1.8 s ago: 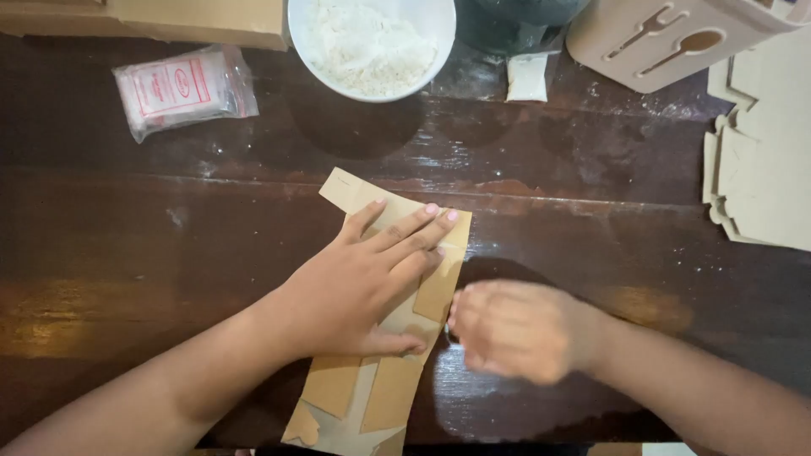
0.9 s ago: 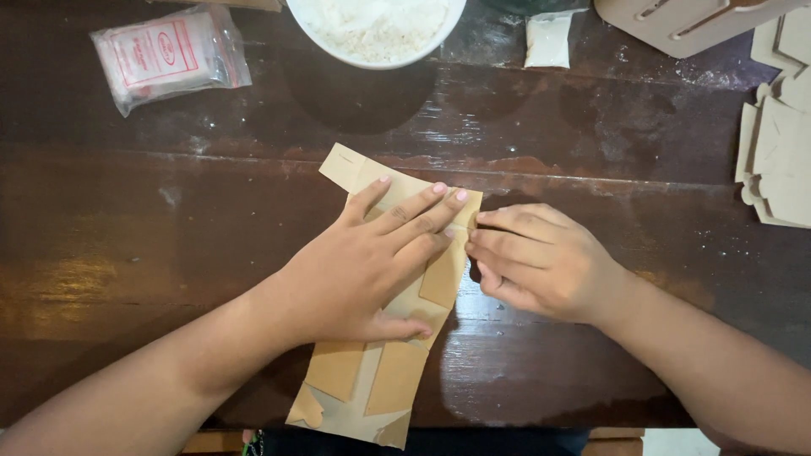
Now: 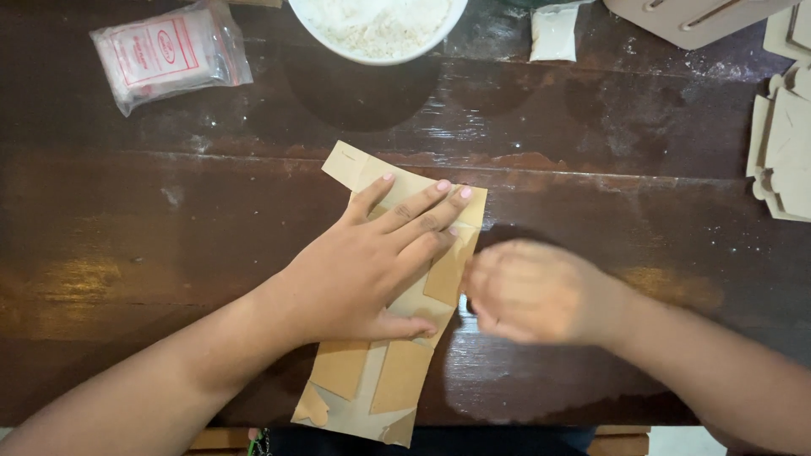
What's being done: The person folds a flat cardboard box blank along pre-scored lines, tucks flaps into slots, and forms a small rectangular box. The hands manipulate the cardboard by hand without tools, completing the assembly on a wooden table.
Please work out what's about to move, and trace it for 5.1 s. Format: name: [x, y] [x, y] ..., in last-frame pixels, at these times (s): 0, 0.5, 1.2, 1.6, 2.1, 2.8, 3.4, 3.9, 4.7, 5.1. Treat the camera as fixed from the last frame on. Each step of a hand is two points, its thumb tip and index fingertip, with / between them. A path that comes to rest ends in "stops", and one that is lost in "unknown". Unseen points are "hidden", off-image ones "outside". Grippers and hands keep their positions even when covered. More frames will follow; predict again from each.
brown cardboard box blank with folded flaps: [394, 299] [394, 298] [395, 297] [395, 297] [395, 297] [395, 296] [393, 296] [392, 297] [388, 308] [381, 311]
left hand: [438, 332]/[451, 236] [438, 334]/[448, 238] [439, 332]/[449, 236] [437, 333]/[450, 235] [437, 333]/[450, 236] [438, 331]/[451, 234] [434, 334]/[448, 236] [430, 341]/[443, 240] [427, 339]/[437, 250] [432, 374]/[445, 244]
right hand: [469, 309]/[467, 299] [465, 335]/[463, 317] [479, 278]/[474, 264] [467, 300]/[468, 293] [466, 313]/[463, 297] [480, 287]/[481, 278] [476, 289]/[474, 285] [476, 279]/[475, 267] [466, 303]/[473, 303] [456, 336]/[451, 317]

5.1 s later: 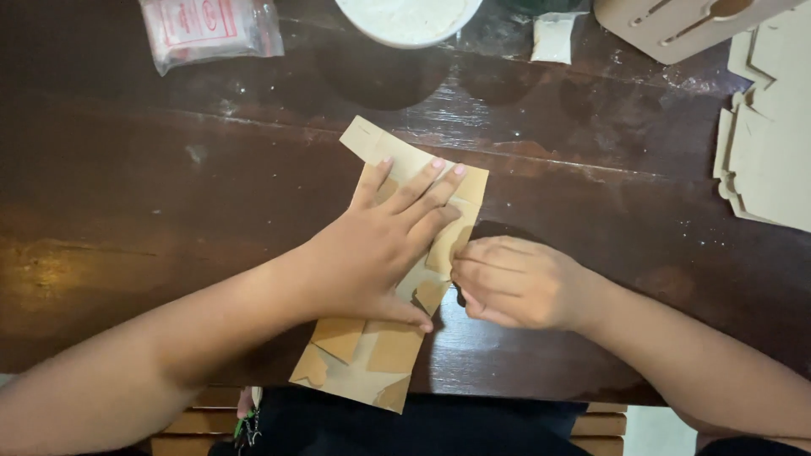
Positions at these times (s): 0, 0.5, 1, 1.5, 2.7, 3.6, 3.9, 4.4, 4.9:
brown cardboard box blank with folded flaps: [390, 271] [367, 275] stops
left hand: [432, 337]/[452, 214] [382, 340]/[443, 238] [381, 342]/[439, 245] [380, 339]/[438, 245] [395, 318]/[438, 246] stops
right hand: [460, 293]/[456, 276] [474, 274]/[469, 268] [476, 232]/[477, 226] [475, 239]/[477, 226] [468, 252]/[471, 239] [469, 256]/[470, 244] [473, 250]/[473, 239] stops

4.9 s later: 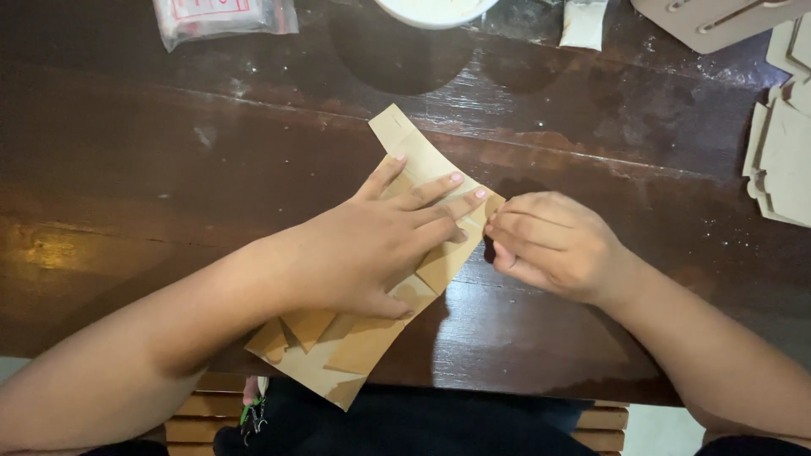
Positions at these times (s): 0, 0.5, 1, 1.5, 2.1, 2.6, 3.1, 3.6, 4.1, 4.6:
right hand: [487, 245]/[491, 235] [493, 233]/[495, 233] [495, 234]/[500, 237] [491, 256]/[492, 246] [500, 243]/[501, 241] [493, 254]/[493, 244] [489, 258]/[492, 247] [490, 257]/[488, 241] [492, 248]/[494, 237] [497, 229]/[502, 232]

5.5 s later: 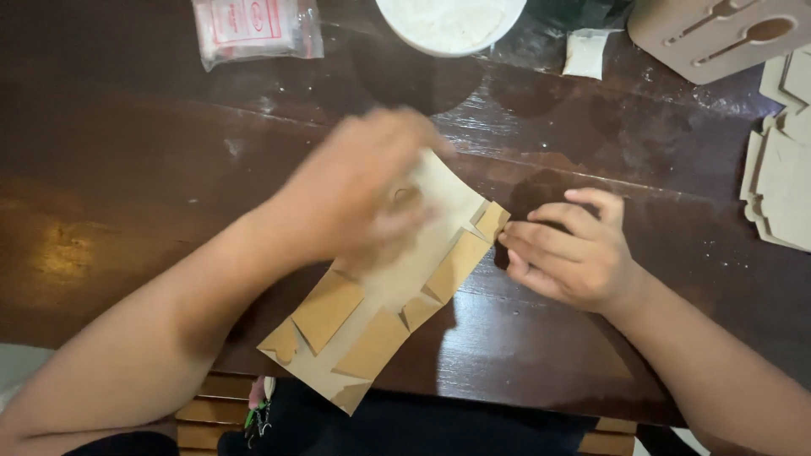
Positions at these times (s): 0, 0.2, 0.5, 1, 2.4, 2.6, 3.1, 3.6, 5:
brown cardboard box blank with folded flaps: [388, 271] [388, 269] [388, 269] [385, 267] [455, 308] [468, 296] [475, 296] [476, 281] [477, 285]
left hand: [437, 208]/[447, 155] [423, 193]/[386, 122] [422, 198]/[398, 133] [424, 196]/[414, 156] [474, 287]/[470, 208] [486, 298]/[476, 212] [487, 298]/[477, 225] [494, 291]/[476, 225] [489, 300]/[479, 235]
right hand: [509, 242]/[508, 242] [504, 240]/[500, 241] [507, 233]/[502, 233] [511, 226]/[508, 229] [502, 208]/[498, 201] [510, 195]/[504, 187] [505, 183]/[477, 173] [503, 198]/[471, 185] [501, 186]/[478, 179]

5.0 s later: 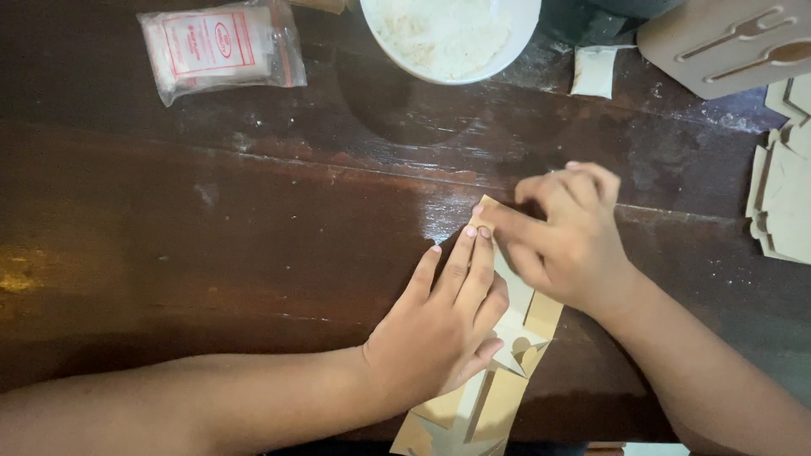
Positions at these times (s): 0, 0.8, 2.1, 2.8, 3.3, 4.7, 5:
right hand: [509, 222]/[485, 215] [514, 224]/[481, 225] [513, 217]/[488, 221] [517, 226]/[483, 229] [508, 226]/[476, 232] [508, 223]/[482, 232] [512, 214]/[484, 222]

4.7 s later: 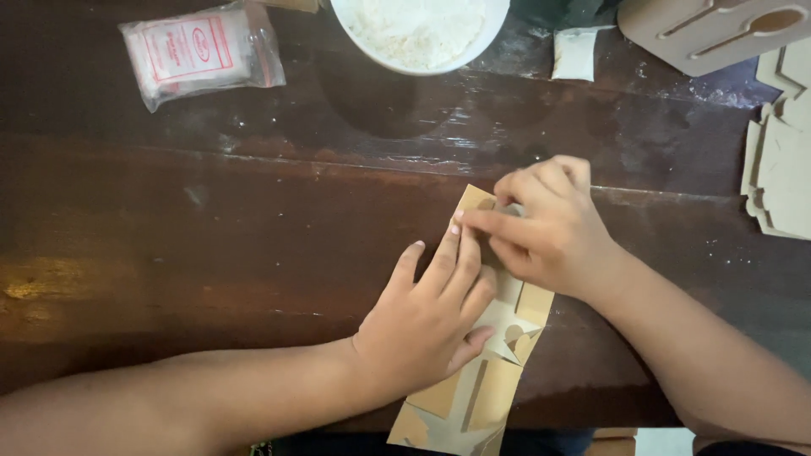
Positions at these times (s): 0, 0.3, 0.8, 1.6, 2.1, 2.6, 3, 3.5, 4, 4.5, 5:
right hand: [490, 210]/[465, 220] [493, 200]/[466, 210] [493, 215]/[465, 225] [494, 199]/[470, 205] [497, 212]/[471, 222] [486, 214]/[460, 227] [491, 210]/[469, 220] [493, 210]/[473, 223] [487, 217]/[465, 220] [481, 257]/[452, 238] [498, 268]/[459, 231]

